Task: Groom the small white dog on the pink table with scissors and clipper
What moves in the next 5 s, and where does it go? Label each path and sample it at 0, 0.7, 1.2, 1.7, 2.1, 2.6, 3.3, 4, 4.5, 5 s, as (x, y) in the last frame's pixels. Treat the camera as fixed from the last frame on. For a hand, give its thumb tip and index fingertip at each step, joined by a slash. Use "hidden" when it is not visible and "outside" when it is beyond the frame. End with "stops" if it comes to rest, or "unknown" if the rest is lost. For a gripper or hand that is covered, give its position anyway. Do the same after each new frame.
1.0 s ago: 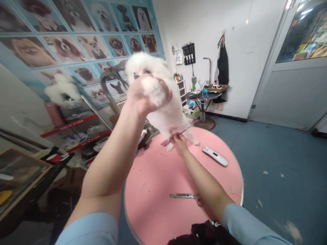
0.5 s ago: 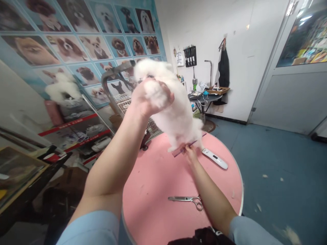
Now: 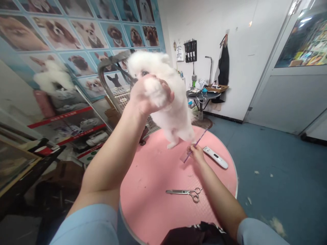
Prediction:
small white dog: (169, 103) (168, 102) (170, 100) (165, 99) (163, 100) (169, 99) stops
purple grooming comb: (193, 148) (188, 144) (192, 154) (196, 165) (200, 167) stops
silver scissors: (184, 193) (184, 193) (184, 193) (184, 193) (179, 190) (173, 142) (169, 123) (174, 127) (185, 132) (189, 132)
left hand: (156, 73)/(157, 76) (159, 84)/(160, 83) (162, 86)/(162, 85) (161, 86)/(160, 86) (160, 85)/(160, 85) (156, 79)/(155, 78) (156, 76)/(153, 79) (157, 78)/(154, 81) (158, 79)/(154, 81) (157, 81)/(153, 83)
right hand: (189, 143)/(192, 145) (181, 140)/(184, 143) unknown

